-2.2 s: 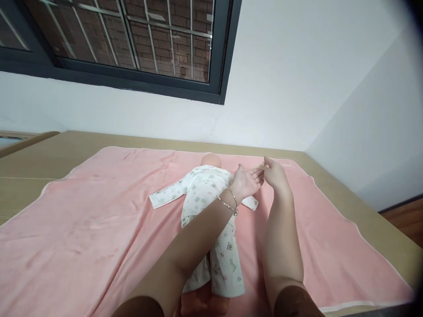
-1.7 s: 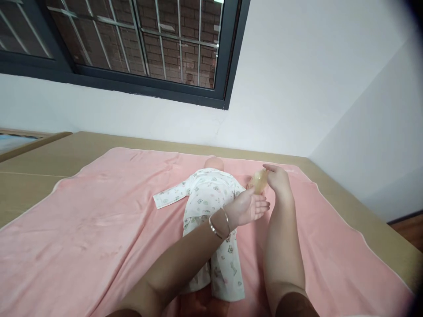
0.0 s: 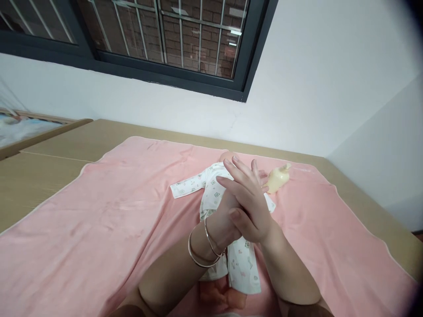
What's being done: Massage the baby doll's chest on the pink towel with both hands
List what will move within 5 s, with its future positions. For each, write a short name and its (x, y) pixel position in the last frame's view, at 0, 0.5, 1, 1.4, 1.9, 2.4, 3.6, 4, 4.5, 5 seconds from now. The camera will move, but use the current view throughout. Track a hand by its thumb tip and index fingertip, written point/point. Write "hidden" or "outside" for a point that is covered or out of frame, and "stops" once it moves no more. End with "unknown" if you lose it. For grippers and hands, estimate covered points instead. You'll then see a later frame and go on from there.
baby doll in white patterned pajamas: (213, 198) (213, 198) (213, 198) (213, 198) (225, 203) (225, 204) (227, 204) stops
right hand: (220, 207)/(210, 180) (226, 216)/(213, 185) (236, 189)/(224, 170) (242, 166)/(239, 156) (225, 177)/(230, 168) (225, 177)/(232, 168) (235, 177)/(234, 180) (233, 173)/(234, 171) (233, 175)/(234, 176) (234, 176)/(234, 180)

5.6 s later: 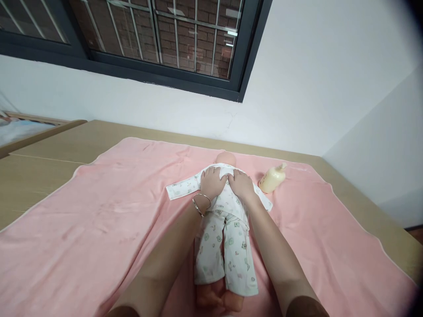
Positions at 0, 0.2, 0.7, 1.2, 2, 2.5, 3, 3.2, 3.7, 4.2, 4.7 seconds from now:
left hand: (224, 175)/(222, 170) (224, 175)/(222, 170) (224, 175)/(223, 170) (225, 176)/(222, 170) (225, 175)/(224, 174) (225, 175)/(220, 172) (221, 170)/(221, 168) (214, 166)/(219, 168) (212, 165)/(218, 168) (202, 161)/(209, 164) (195, 158)/(203, 162)

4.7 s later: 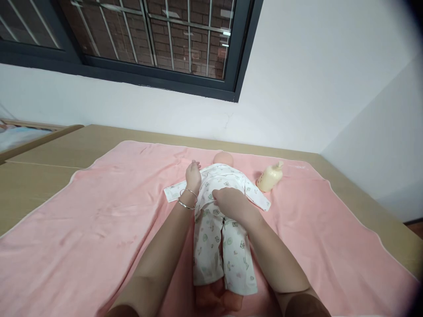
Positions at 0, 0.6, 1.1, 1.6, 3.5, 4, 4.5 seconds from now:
left hand: (192, 160)/(200, 163) (194, 159)/(201, 162) (230, 156)/(242, 161) (260, 159)/(276, 163) unknown
right hand: (220, 201)/(217, 203) (217, 231)/(216, 223) (284, 166)/(278, 152) (278, 174)/(271, 160) (207, 184)/(205, 161) (216, 182)/(214, 169) (215, 183)/(213, 174)

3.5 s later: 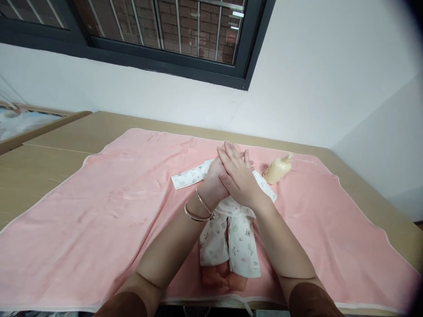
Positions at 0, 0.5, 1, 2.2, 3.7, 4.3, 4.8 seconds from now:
right hand: (217, 171)/(215, 148) (223, 171)/(221, 158) (222, 172)/(220, 164) (231, 165)/(235, 166) (233, 164)/(234, 164) (234, 163)/(236, 167) (234, 163)/(237, 167)

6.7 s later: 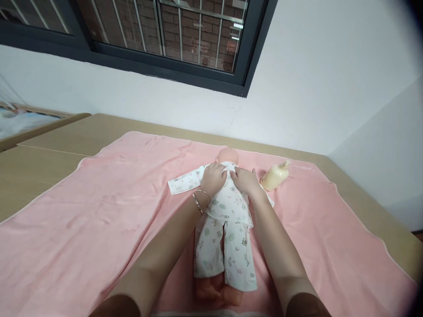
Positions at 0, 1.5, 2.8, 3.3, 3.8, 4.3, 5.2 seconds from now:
right hand: (232, 171)/(232, 174) (233, 170)/(234, 172) (231, 170)/(235, 170) (231, 171)/(233, 170) (230, 170)/(233, 168) (231, 170)/(233, 167) (225, 171)/(224, 163)

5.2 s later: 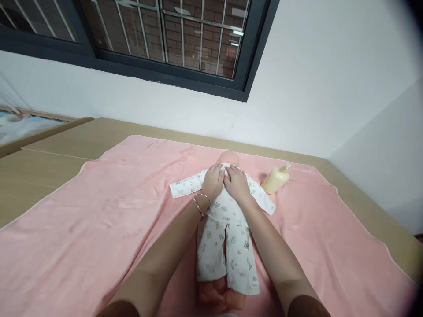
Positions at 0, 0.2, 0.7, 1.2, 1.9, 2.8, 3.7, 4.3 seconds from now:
left hand: (222, 170)/(224, 165) (223, 170)/(224, 166) (223, 171)/(225, 168) (253, 169)/(261, 172) (268, 172)/(279, 175) (241, 168)/(248, 162) (223, 160)/(227, 166) (220, 163)/(224, 167)
right hand: (226, 174)/(225, 167) (229, 173)/(230, 164) (226, 174)/(225, 167) (272, 159)/(266, 154) (293, 163)/(286, 161) (217, 204)/(215, 166) (224, 175)/(225, 167) (227, 175)/(233, 167)

